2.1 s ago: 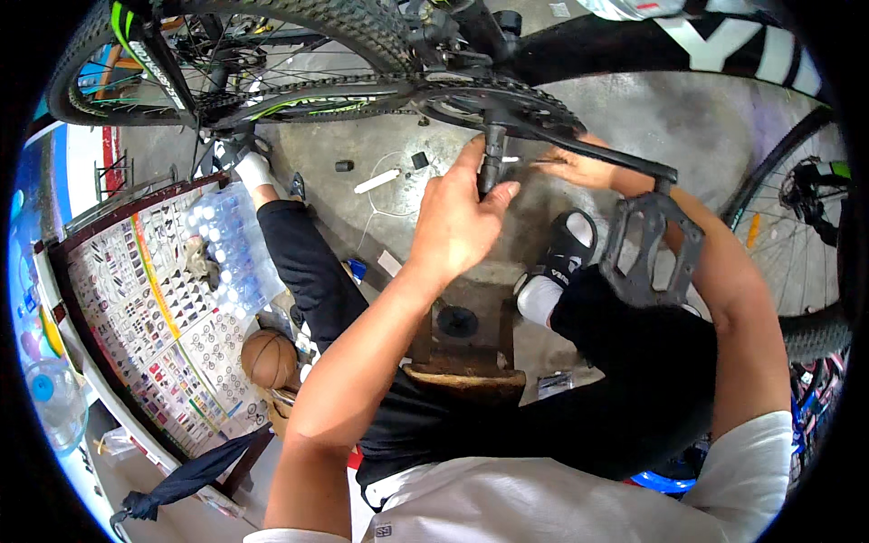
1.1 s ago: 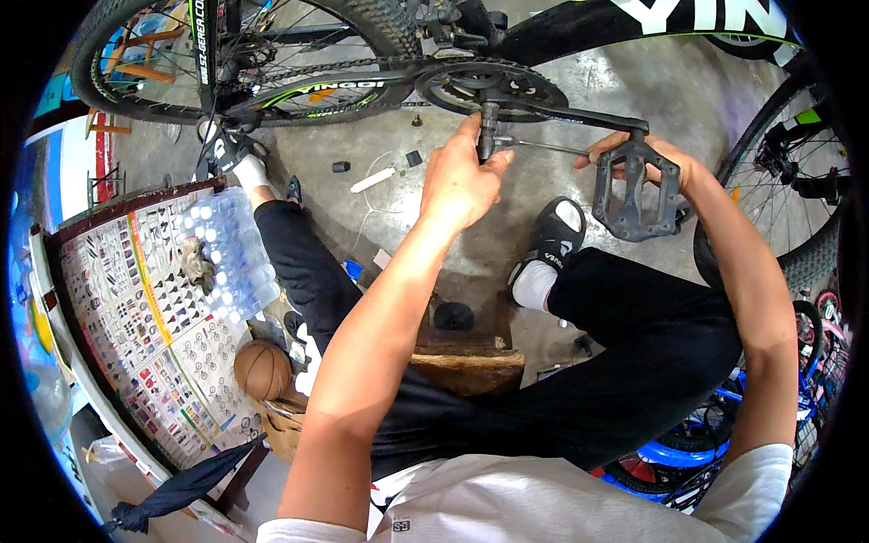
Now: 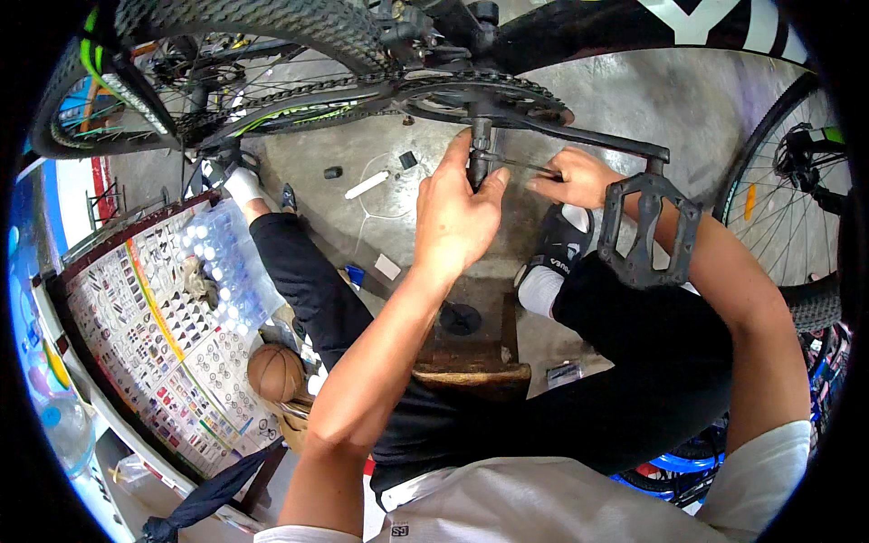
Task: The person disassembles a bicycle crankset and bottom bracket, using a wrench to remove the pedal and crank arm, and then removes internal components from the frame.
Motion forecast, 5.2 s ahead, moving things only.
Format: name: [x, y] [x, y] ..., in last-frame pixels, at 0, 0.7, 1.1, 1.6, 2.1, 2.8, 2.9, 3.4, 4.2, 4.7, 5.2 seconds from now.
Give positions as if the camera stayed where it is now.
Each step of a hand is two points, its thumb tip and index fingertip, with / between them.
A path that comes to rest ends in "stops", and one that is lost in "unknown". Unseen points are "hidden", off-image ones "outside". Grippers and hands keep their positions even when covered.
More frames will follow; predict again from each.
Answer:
silver open-end wrench: [524, 166] [500, 176] [543, 143] [541, 157] [536, 158] [526, 157] [522, 159] [493, 165] [522, 157] [551, 153] [544, 151]
left hand: [501, 178]/[480, 144] [491, 191]/[463, 151] [497, 180]/[470, 142] [499, 177]/[464, 132] [498, 176]/[470, 141] [496, 180]/[473, 145] [495, 180]/[473, 148] [483, 187]/[461, 156] [497, 185]/[458, 146] [491, 167]/[465, 135] [494, 169]/[467, 140]
right hand: [534, 185]/[553, 187] [490, 182]/[496, 179] [572, 159]/[582, 153] [580, 187]/[597, 189] [554, 188]/[578, 193] [551, 178]/[569, 179] [547, 179]/[564, 179] [464, 174]/[462, 160] [545, 178]/[555, 167] [621, 198]/[609, 183] [593, 184]/[593, 177]

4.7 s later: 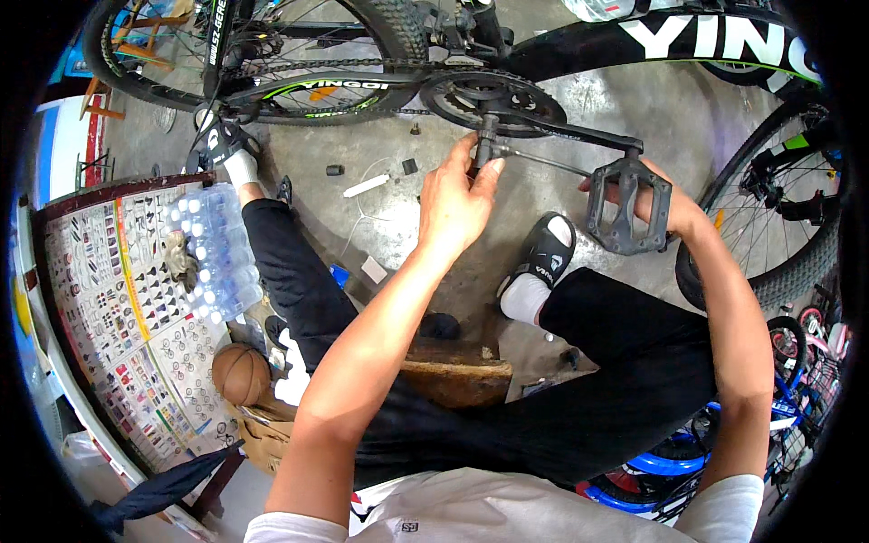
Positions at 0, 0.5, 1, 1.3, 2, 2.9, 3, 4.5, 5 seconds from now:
silver open-end wrench: [546, 162] [540, 158] [508, 169] [498, 180] [463, 219] [422, 150] [431, 143] [426, 117] [419, 108]
black crank arm with pedal: [629, 159] [629, 159] [629, 159] [629, 159] [629, 159] [604, 170] [607, 171] [588, 167] [603, 156]
left hand: [494, 167]/[472, 140] [497, 168]/[474, 144] [494, 171]/[468, 145] [497, 172]/[469, 139] [449, 207]/[418, 196] [368, 179]/[383, 155] [365, 167]/[382, 144] [394, 140]/[347, 139] [401, 118]/[353, 112]
right hand: [605, 201]/[594, 190] [582, 186]/[581, 184] [509, 184]/[518, 186] [449, 180]/[454, 179] [483, 254]/[495, 266] [577, 150]/[598, 137] [576, 153]/[597, 143] [572, 130]/[567, 132] [586, 129]/[584, 128]

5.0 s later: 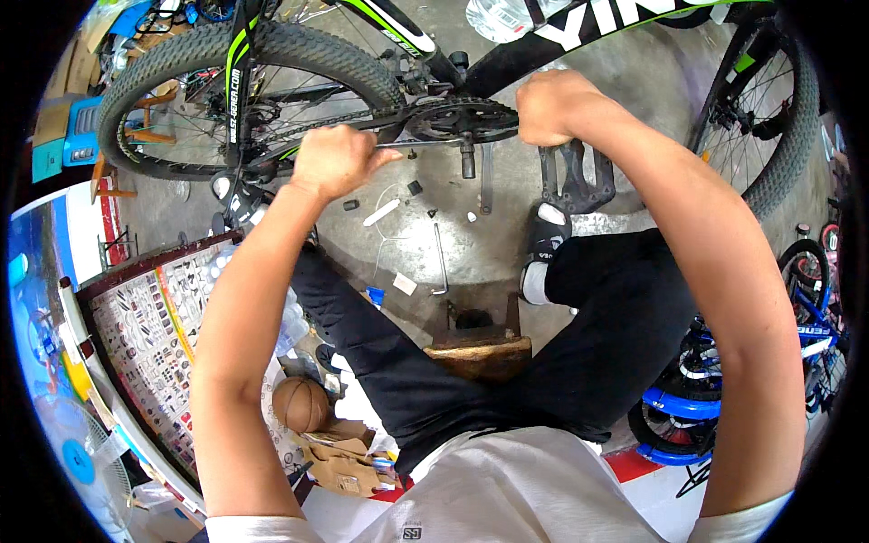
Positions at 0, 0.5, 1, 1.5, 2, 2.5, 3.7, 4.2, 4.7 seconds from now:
left hand: [396, 153]/[357, 156] [364, 159]/[352, 152] [381, 153]/[371, 148] [395, 171]/[376, 151] [396, 176]/[374, 156] [391, 175]/[370, 149] [101, 165]/[135, 138] unknown

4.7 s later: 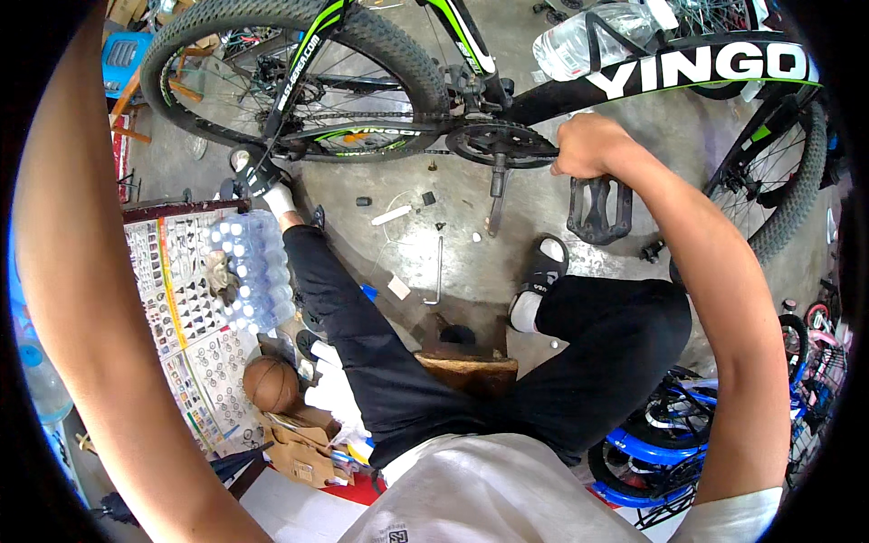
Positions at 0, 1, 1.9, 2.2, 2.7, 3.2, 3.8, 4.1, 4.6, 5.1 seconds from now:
silver open-end wrench: [437, 152] [437, 152] [442, 153] [430, 157] [429, 175] [437, 177] [431, 171] [431, 170] [453, 163] [444, 170]
black crank arm with pedal: [593, 178] [595, 202] [584, 201] [581, 195] [574, 213] [584, 215] [584, 204] [581, 205] [583, 204] [595, 209]
left hand: outside/[199, 9] outside [422, 159]/[403, 149] [419, 161]/[382, 157] [402, 175]/[376, 177] [416, 183]/[385, 177] [413, 186]/[388, 178] [413, 193]/[387, 176] [426, 162]/[357, 130] [421, 180]/[386, 168]
right hand: [568, 165]/[573, 156] [562, 187]/[581, 192] [552, 182]/[568, 180] [553, 180]/[569, 175] [562, 195]/[564, 194] [567, 196]/[573, 195] [570, 186]/[569, 183] [567, 187]/[565, 184] [568, 187]/[569, 185] [581, 193]/[579, 190]

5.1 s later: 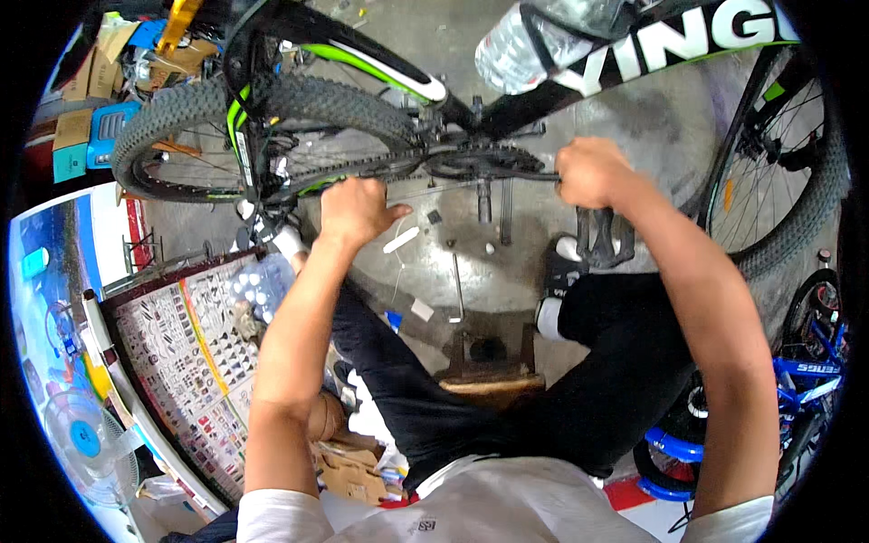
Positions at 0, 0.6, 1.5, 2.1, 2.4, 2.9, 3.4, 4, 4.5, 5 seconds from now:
silver open-end wrench: [429, 191] [416, 190] [423, 191] [423, 196] [418, 199] [420, 192] [412, 179] [418, 173] [423, 174] [426, 186]
left hand: [406, 210]/[368, 205] [397, 209]/[367, 203] [412, 218]/[377, 214] [402, 199]/[380, 212] [391, 197]/[375, 207] [401, 217]/[378, 192] [360, 189]/[334, 160] [390, 196]/[385, 170] [403, 230]/[396, 186] [396, 211]/[399, 177]
right hand: [578, 190]/[576, 186] [570, 181]/[567, 178] [574, 177]/[573, 175] [558, 181]/[570, 175] [555, 180]/[566, 176] [557, 180]/[569, 173] stops

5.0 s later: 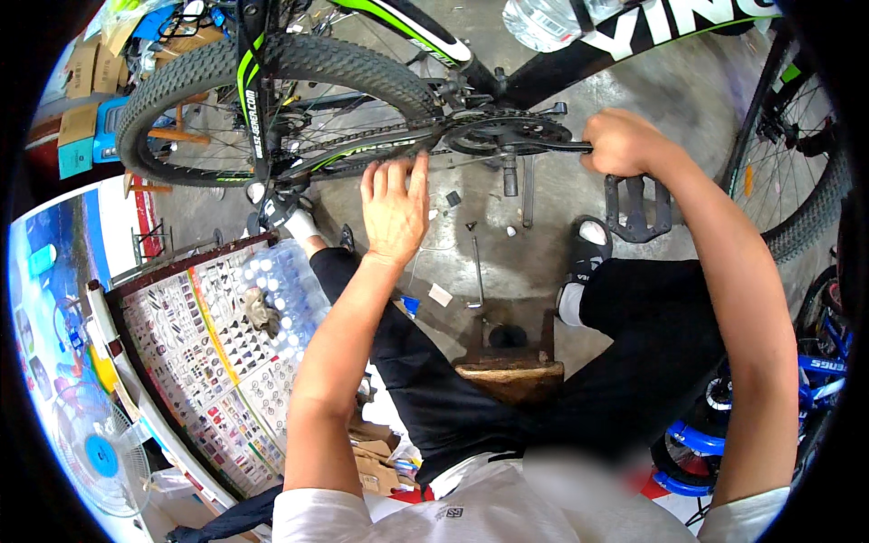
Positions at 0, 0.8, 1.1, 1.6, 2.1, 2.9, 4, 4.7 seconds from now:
silver open-end wrench: [454, 166] [456, 172] [459, 172] [462, 196] [474, 212] [488, 232] [508, 274] [508, 274]
flat dark steel spanner: [528, 193] [528, 193] [528, 193] [528, 193] [528, 193] [528, 193] [531, 196] [497, 167]
black crank arm with pedal: [629, 174] [627, 179] [628, 183] [623, 213] [622, 185] [634, 172] [629, 173] [621, 160]
left hand: [421, 191]/[425, 156] [441, 189]/[396, 201] [439, 190]/[402, 202] [460, 202]/[450, 210] [492, 180]/[493, 194] [481, 256]/[474, 262] [497, 234]/[492, 235] [444, 167]/[422, 166]
right hand: [593, 159]/[605, 154] [581, 161]/[603, 157] [584, 165]/[603, 160] [596, 192]/[606, 187] [589, 169]/[594, 166] [595, 155]/[606, 149] [602, 155]/[600, 151] [593, 147]/[594, 138]

